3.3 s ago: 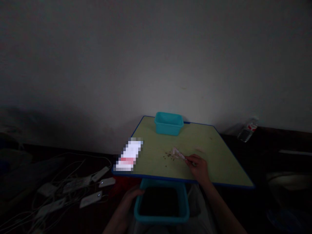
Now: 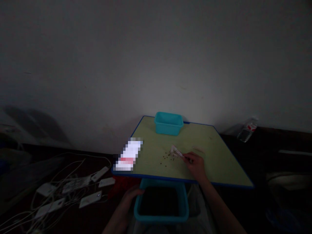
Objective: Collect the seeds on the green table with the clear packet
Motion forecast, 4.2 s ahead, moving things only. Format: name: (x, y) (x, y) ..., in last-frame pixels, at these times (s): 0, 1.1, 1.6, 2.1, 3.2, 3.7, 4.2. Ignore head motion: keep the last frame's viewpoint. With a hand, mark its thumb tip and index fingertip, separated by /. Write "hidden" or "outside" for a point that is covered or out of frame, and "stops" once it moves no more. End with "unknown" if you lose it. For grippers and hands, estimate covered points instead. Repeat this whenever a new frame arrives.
clear plastic packet: (177, 151) (172, 150) (172, 152) (172, 151) (172, 151) (171, 152) (171, 154)

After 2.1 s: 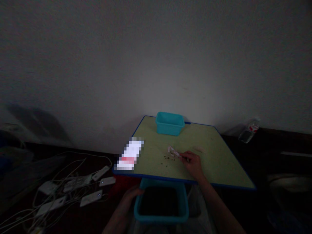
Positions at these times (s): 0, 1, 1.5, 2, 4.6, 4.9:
clear plastic packet: (174, 151) (173, 152) (172, 152) (172, 154) (174, 160) (172, 164)
right hand: (182, 158)/(179, 156) (182, 157)/(179, 155) (181, 158)/(178, 156) (181, 159)/(178, 157) (183, 166)/(180, 164) (182, 170)/(178, 168)

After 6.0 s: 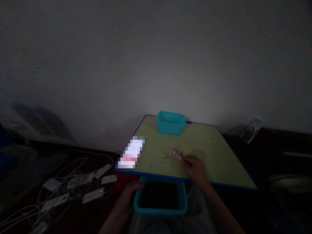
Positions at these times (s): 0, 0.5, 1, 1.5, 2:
clear plastic packet: (176, 155) (175, 157) (173, 156) (168, 156) (158, 167)
left hand: (145, 185)/(151, 179) (145, 184)/(150, 179) (144, 185)/(149, 177) (142, 183)/(145, 177) (141, 182)/(144, 176)
right hand: (184, 162)/(181, 159) (183, 163)/(180, 161) (182, 163)/(179, 160) (178, 163)/(174, 160) (169, 171)/(165, 170)

